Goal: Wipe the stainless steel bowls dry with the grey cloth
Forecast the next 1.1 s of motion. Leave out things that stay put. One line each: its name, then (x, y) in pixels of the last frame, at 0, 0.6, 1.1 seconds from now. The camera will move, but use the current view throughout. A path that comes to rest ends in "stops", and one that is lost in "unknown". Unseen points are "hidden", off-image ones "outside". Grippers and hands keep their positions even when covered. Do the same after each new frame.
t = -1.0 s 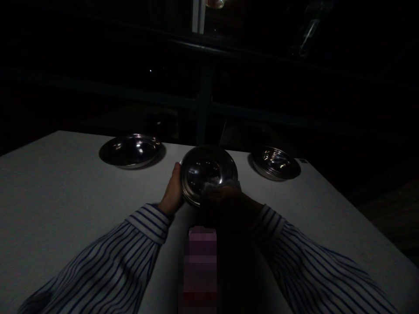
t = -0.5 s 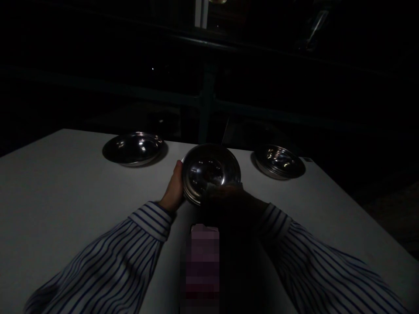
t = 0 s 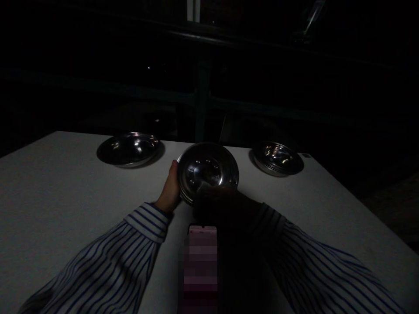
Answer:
grey cloth: (205, 190) (191, 189) (200, 188)

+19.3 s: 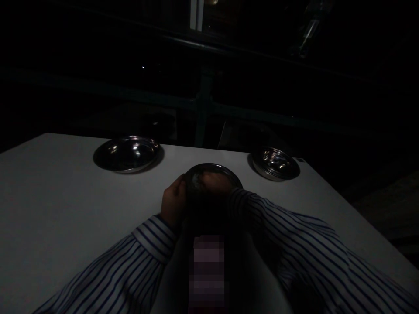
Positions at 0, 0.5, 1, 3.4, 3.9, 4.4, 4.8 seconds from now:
grey cloth: (196, 182) (193, 182) (194, 180) hidden (193, 192) (191, 189) hidden

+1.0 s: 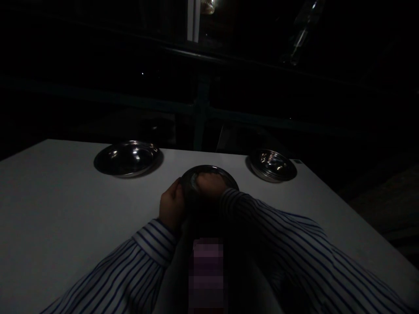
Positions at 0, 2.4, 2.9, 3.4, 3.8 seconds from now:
grey cloth: (193, 183) hidden (192, 195) (191, 192) hidden

